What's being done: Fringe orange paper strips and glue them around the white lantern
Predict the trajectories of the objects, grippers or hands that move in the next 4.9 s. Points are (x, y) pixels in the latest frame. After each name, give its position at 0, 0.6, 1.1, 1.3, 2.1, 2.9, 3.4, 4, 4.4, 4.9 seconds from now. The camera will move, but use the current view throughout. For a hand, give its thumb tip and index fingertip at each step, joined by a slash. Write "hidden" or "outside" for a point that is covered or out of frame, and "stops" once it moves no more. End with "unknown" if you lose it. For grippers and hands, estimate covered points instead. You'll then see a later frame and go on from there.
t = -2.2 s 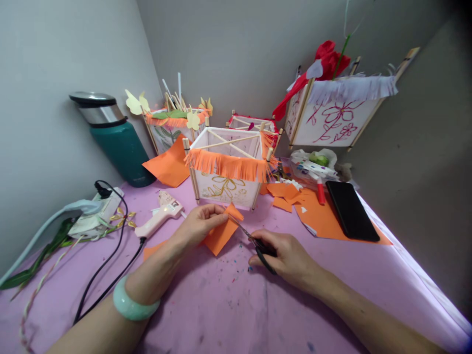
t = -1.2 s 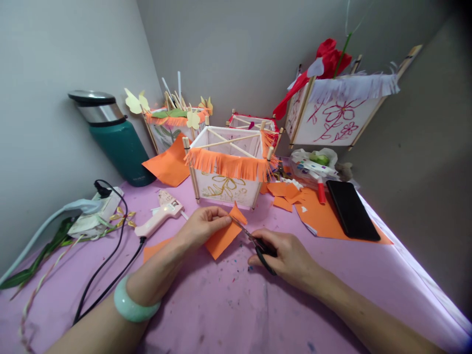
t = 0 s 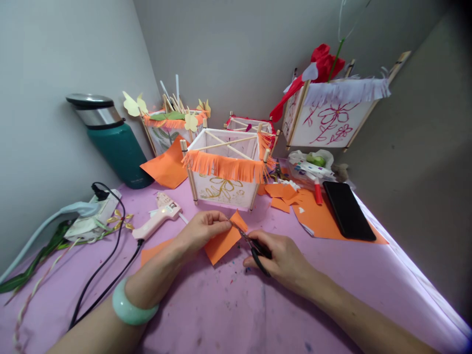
folded orange paper strip: (225, 239) (222, 227) (223, 227) (223, 227) (223, 230) (224, 234) (223, 236) (219, 225) (221, 228) (221, 229)
left hand: (235, 225)/(230, 229) (228, 215)/(226, 219) (230, 216)/(228, 219) (230, 216)/(228, 220) (233, 219)/(228, 224) (234, 222)/(229, 228) (234, 223)/(229, 229) (224, 211)/(223, 216) (228, 215)/(225, 218) (229, 216)/(226, 220)

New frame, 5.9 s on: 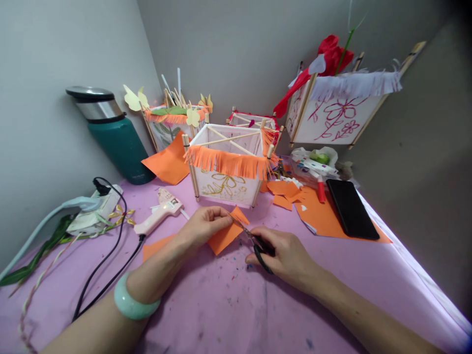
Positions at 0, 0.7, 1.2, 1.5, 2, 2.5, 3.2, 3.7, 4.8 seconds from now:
folded orange paper strip: (227, 232) (227, 234) (224, 226) (223, 223) (224, 225) (224, 225) (228, 233) (228, 233) (225, 225)
left hand: (238, 219)/(233, 223) (238, 220)/(233, 227) (232, 214)/(229, 218) (229, 210)/(227, 214) (232, 212)/(229, 216) (233, 213)/(229, 219) (238, 219)/(233, 226) (237, 219)/(233, 225) (233, 213)/(230, 217)

